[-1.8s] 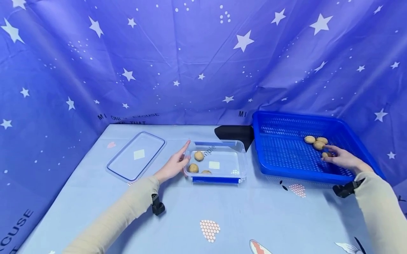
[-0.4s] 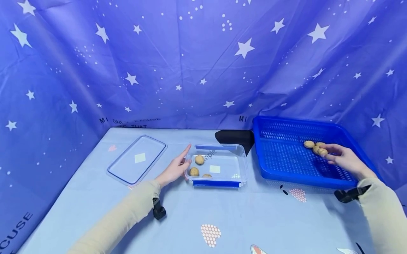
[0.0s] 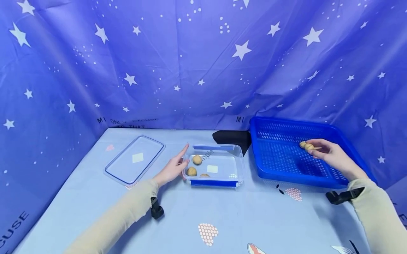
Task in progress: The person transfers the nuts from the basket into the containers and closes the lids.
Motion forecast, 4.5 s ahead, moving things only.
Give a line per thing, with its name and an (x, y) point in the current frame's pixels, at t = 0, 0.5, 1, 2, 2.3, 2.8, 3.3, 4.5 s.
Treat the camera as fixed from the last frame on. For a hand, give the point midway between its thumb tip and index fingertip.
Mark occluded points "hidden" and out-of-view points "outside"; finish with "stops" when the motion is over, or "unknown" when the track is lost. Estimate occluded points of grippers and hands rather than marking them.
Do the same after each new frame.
small tan walnut: (309, 147) (293, 147) (270, 151) (233, 156) (227, 158) (215, 161) (205, 166) (199, 168)
right hand: (314, 147) (296, 147) (273, 150) (234, 157) (228, 159) (217, 163) (208, 166) (230, 160)

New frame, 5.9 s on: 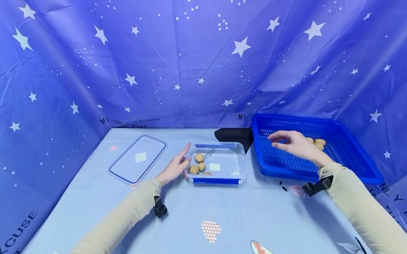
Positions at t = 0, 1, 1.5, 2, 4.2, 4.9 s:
round tan walnut: (319, 147) (319, 147) (319, 147) (319, 147) (308, 146) (301, 137)
right hand: (274, 143) (296, 132) (307, 128) (314, 129) (315, 146) (304, 136)

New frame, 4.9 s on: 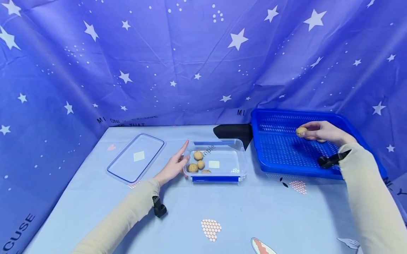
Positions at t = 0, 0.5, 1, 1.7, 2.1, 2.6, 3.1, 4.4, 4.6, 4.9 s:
round tan walnut: (301, 132) (292, 130) (278, 132) (253, 145) (237, 152) (213, 167) stops
right hand: (305, 131) (296, 128) (281, 132) (255, 145) (238, 154) (227, 159) (233, 155) (270, 139) (278, 135) (286, 132)

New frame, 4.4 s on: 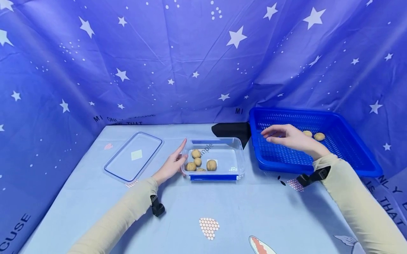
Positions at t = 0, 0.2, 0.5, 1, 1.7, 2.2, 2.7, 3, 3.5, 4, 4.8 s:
oval pale walnut: (308, 134) (308, 134) (308, 134) (308, 134) (308, 134) (305, 134) (303, 134) (296, 136) (293, 141) (287, 133) (278, 128)
right hand: (268, 138) (276, 134) (285, 130) (295, 126) (309, 126) (311, 128) (306, 131) (300, 136) (296, 142) (291, 133) (281, 127)

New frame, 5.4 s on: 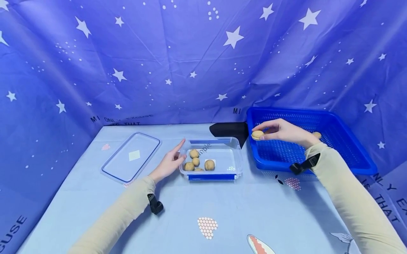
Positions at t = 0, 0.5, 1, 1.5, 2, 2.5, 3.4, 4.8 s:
oval pale walnut: (258, 135) (240, 143) (225, 157) (211, 169) stops
right hand: (260, 135) (242, 144) (227, 158) (222, 164) (227, 160) (239, 152) (272, 138) (302, 123)

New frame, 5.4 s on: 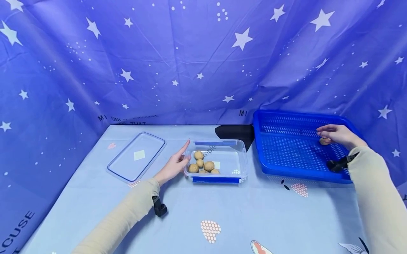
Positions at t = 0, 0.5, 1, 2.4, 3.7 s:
oval tan walnut: (325, 141) hidden hidden (293, 145) (246, 155)

